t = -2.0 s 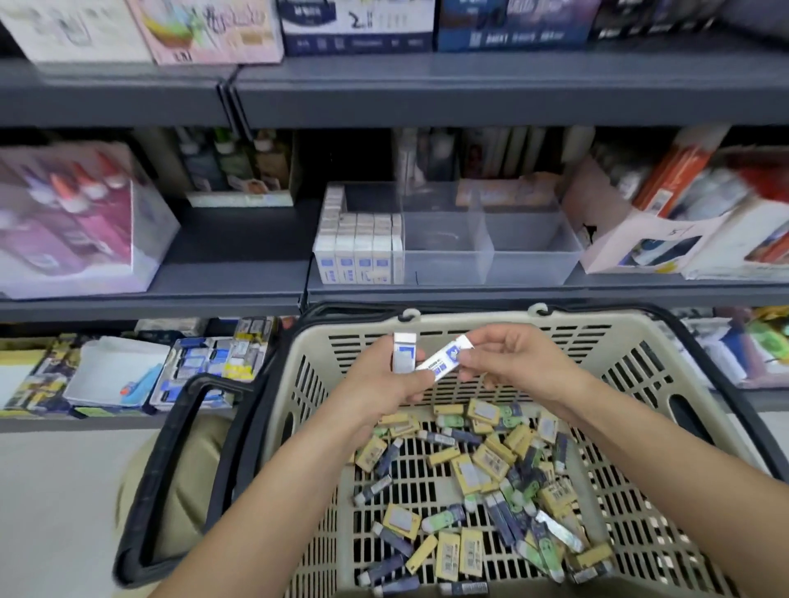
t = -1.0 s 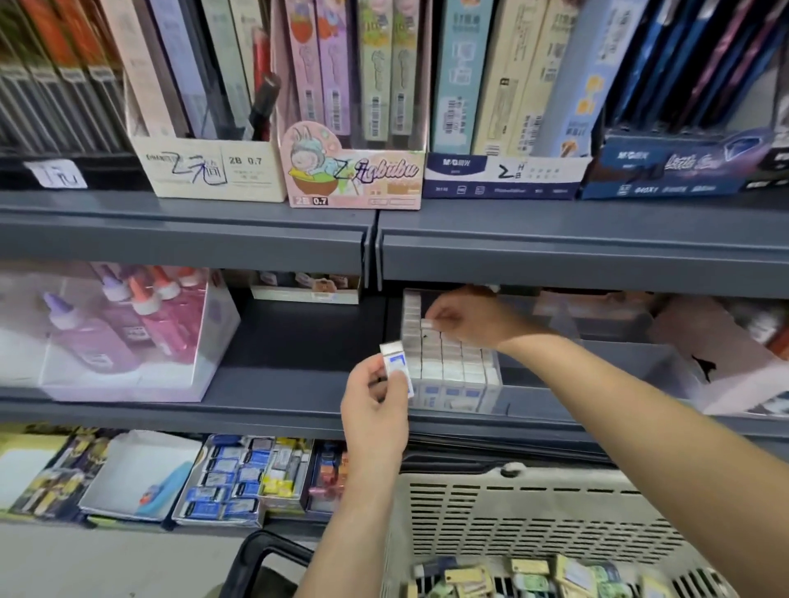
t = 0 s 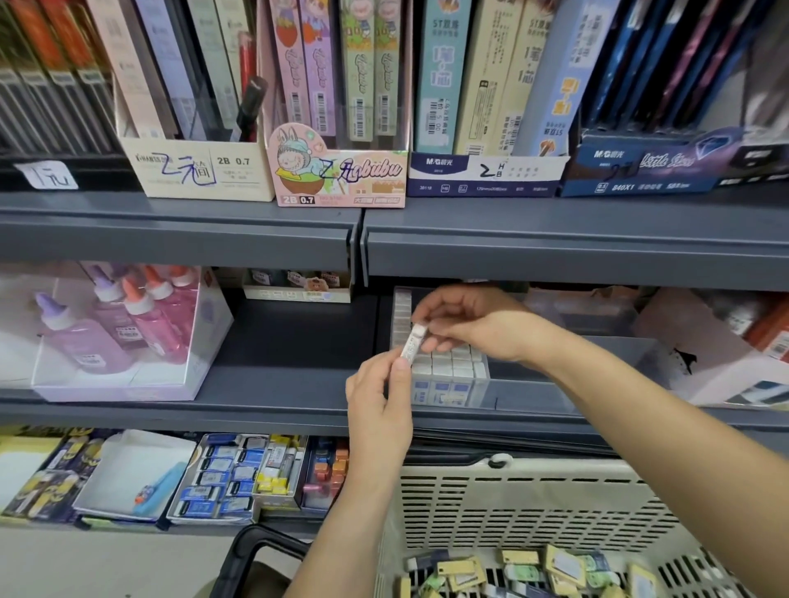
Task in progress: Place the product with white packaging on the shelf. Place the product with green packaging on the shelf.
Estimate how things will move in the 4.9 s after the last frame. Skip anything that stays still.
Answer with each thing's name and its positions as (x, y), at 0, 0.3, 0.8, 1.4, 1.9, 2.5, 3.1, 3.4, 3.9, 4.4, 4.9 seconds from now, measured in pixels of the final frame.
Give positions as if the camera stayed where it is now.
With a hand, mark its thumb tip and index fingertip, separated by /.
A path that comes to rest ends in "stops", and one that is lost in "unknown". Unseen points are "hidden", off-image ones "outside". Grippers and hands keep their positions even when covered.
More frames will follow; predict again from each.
white eraser with blue label: (413, 344) (413, 349) (422, 310) (420, 318) stops
left hand: (403, 359)/(416, 347) (416, 363)/(409, 345) (408, 374)/(395, 348) (411, 376)/(393, 346) (413, 381)/(395, 348) (540, 564)/(535, 551) outside outside outside outside/(521, 593) outside
right hand: (425, 328)/(412, 323) (423, 326)/(420, 321) (425, 294)/(422, 305) (419, 314)/(417, 316) (437, 315)/(432, 302) (597, 582)/(586, 570) outside outside/(556, 594) outside outside outside

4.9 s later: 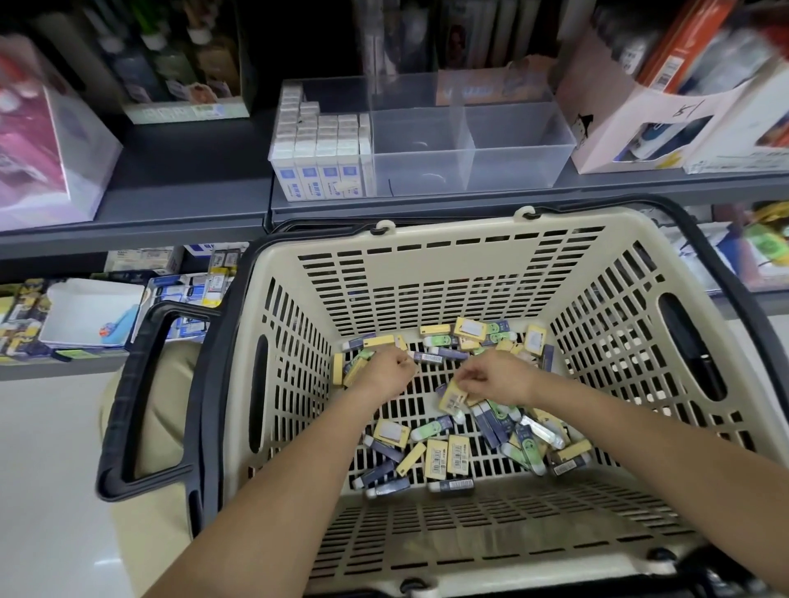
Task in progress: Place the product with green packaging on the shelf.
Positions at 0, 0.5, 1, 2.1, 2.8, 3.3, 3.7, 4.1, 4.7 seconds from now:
green and navy eraser: hidden hidden hidden (473, 402) (457, 345) (471, 284) (437, 126) (384, 153) hidden
green and navy eraser: hidden hidden hidden hidden (443, 368) (434, 307) (389, 192) (345, 162) (365, 167)
green and navy eraser: hidden hidden hidden hidden (433, 372) (421, 308) (373, 160) (315, 140) (338, 143)
left hand: (412, 361)/(414, 365) (437, 385)/(447, 376) (443, 384)/(446, 388) (457, 411)/(453, 407) (462, 353)/(463, 350) (461, 289)/(466, 286) (409, 171)/(407, 161) (353, 149)/(348, 135) (366, 140)/(373, 137)
right hand: (458, 382)/(454, 379) (498, 411)/(500, 413) (470, 433)/(490, 386) (465, 431)/(488, 397) (455, 367)/(455, 321) (466, 310)/(449, 256) (451, 117)/(438, 112) (381, 134)/(379, 138) (361, 108)/(367, 130)

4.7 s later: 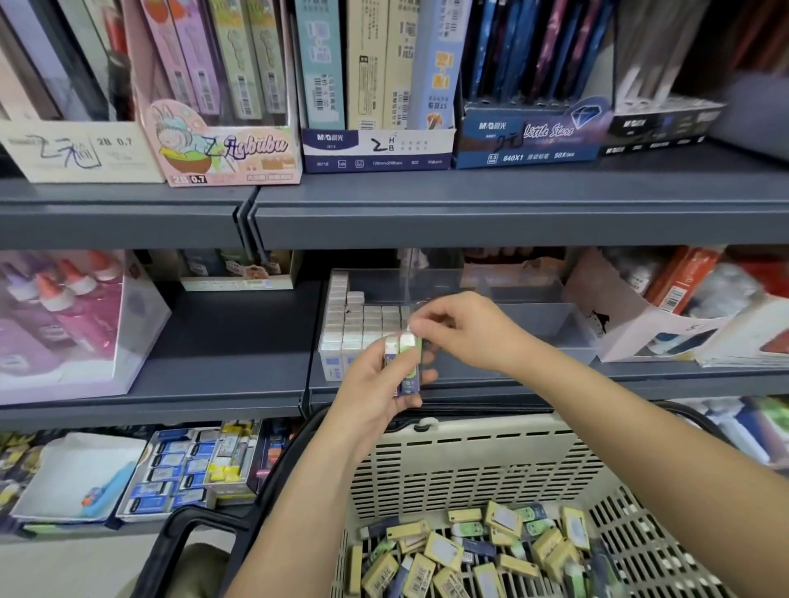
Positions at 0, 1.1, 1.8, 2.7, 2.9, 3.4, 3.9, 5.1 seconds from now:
green and navy eraser: (409, 361) (397, 340) (421, 334) hidden hidden (421, 332) stops
green and navy eraser: (392, 351) (376, 345) (394, 345) (422, 354) (428, 331) (420, 325) (419, 319) (419, 319)
left hand: (415, 344)/(420, 339) (402, 344)/(409, 342) (397, 337)/(397, 329) (412, 351)/(427, 335) (390, 343)/(396, 329) (381, 352)/(354, 322) (435, 404)/(437, 385) (419, 553)/(426, 543)
right hand: (412, 317)/(414, 331) (405, 319)/(401, 326) (429, 327)/(423, 329) (426, 334)/(415, 332) (434, 314)/(433, 309) (425, 322)/(418, 322) (486, 363)/(471, 343) (488, 559)/(475, 534)

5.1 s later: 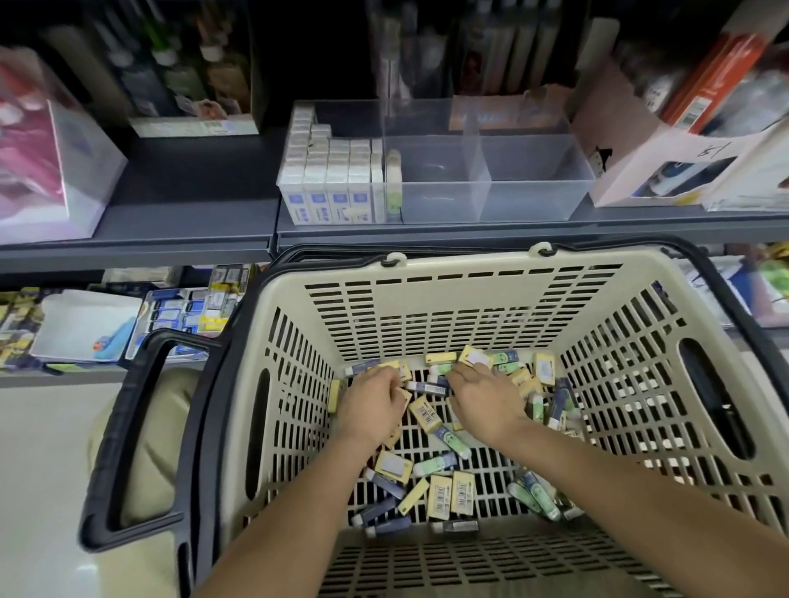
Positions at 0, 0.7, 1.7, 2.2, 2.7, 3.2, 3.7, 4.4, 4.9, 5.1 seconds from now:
green and navy eraser: (434, 465) (434, 465) (434, 465) (434, 465) (434, 465) (430, 471) (453, 402) (462, 274) (411, 125) (397, 153)
green and navy eraser: hidden hidden hidden (455, 458) (439, 417) (422, 403) (417, 375) (428, 267) (369, 183) (373, 180)
green and navy eraser: hidden (454, 393) (421, 385) (414, 407) (422, 424) (408, 408) (404, 383) (409, 265) (349, 178) (350, 180)
green and navy eraser: hidden (422, 397) (413, 404) (400, 413) (412, 427) (393, 414) (392, 384) (393, 260) (333, 189) (336, 191)
left hand: (395, 385)/(403, 379) (415, 388)/(415, 390) (403, 350)/(438, 369) (432, 381)/(426, 389) (453, 406)/(440, 400) (427, 388)/(429, 400) (432, 367)/(429, 368) (441, 255)/(432, 247) (373, 172)/(367, 174) (376, 174)/(373, 172)
right hand: (458, 391)/(449, 374) (452, 407)/(463, 394) (425, 391)/(426, 386) (465, 468)/(465, 451) (447, 402)/(447, 396) (448, 472)/(450, 469) (470, 408)/(471, 396) (458, 266)/(461, 253) (417, 126)/(410, 118) (407, 146)/(402, 142)

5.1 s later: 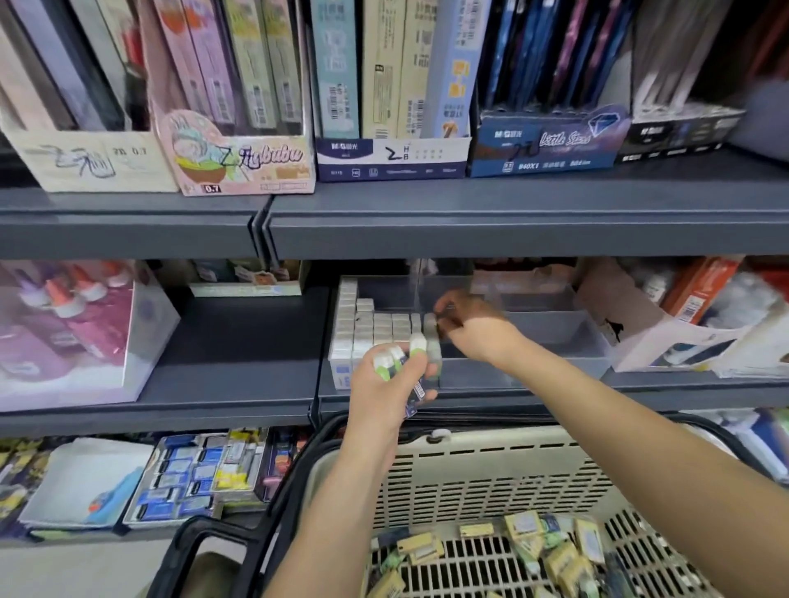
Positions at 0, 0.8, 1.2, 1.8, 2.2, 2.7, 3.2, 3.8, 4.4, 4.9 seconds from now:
green and navy eraser: (432, 323) (463, 295) (438, 301) (450, 356) (448, 366) stops
green and navy eraser: (418, 358) (402, 368) (403, 370) (414, 365) (427, 362) (462, 312) (447, 345) stops
green and navy eraser: (397, 358) hidden hidden (398, 362) hidden hidden hidden (422, 362) (454, 329) (446, 336)
green and navy eraser: (383, 367) (385, 371) (390, 373) (388, 373) (400, 377) (379, 368) (389, 373) (406, 381) (391, 381) (414, 352)
left hand: (422, 353)/(417, 350) (425, 358)/(416, 356) (428, 363)/(424, 361) (419, 352)/(416, 357) (433, 378)/(428, 354) (404, 348)/(409, 351) (408, 374)/(420, 341) (440, 372)/(445, 365) (385, 364)/(396, 363) (419, 359)/(416, 342)
right hand: (440, 317)/(435, 312) (476, 287)/(468, 284) (444, 295)/(437, 291) (448, 346)/(446, 344) (455, 332)/(444, 336) (469, 305)/(466, 302) (446, 337)/(442, 339) (429, 345)/(418, 342) (451, 318)/(451, 315) (449, 330)/(443, 332)

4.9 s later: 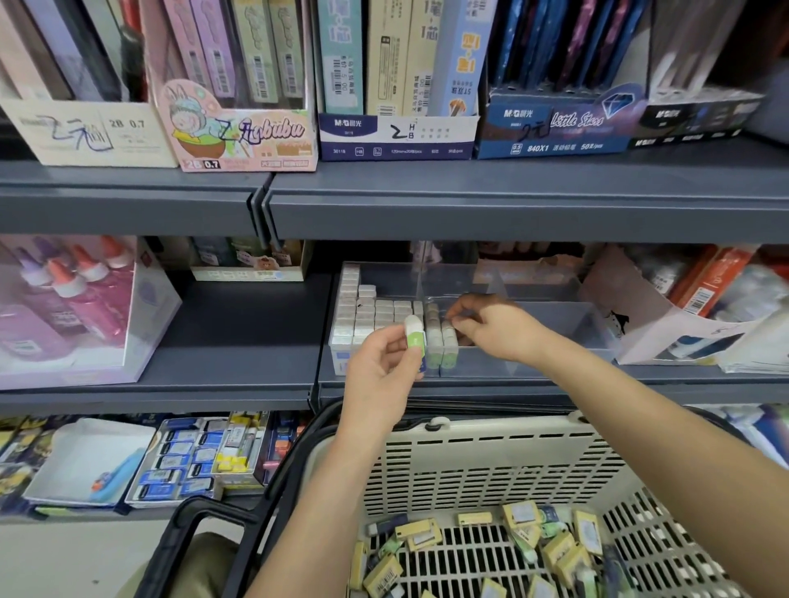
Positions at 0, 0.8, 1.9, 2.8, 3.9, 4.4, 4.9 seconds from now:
green and navy eraser: (415, 338) (452, 306) (447, 315) stops
bunch of green and navy erasers: hidden hidden hidden (399, 553) (456, 566) (384, 555) (397, 567)
green and navy eraser: hidden hidden outside outside hidden outside (423, 586)
left hand: (421, 346)/(418, 328) (411, 347)/(412, 329) (405, 559)/(410, 512) (402, 551)/(401, 510) (473, 522)/(479, 537) (410, 519)/(400, 529) (415, 528)/(424, 538)
right hand: (452, 318)/(446, 320) (454, 299)/(451, 301) (420, 583)/(394, 538) (409, 563)/(402, 526) (449, 550)/(460, 544) outside/(399, 571) (431, 571)/(430, 561)

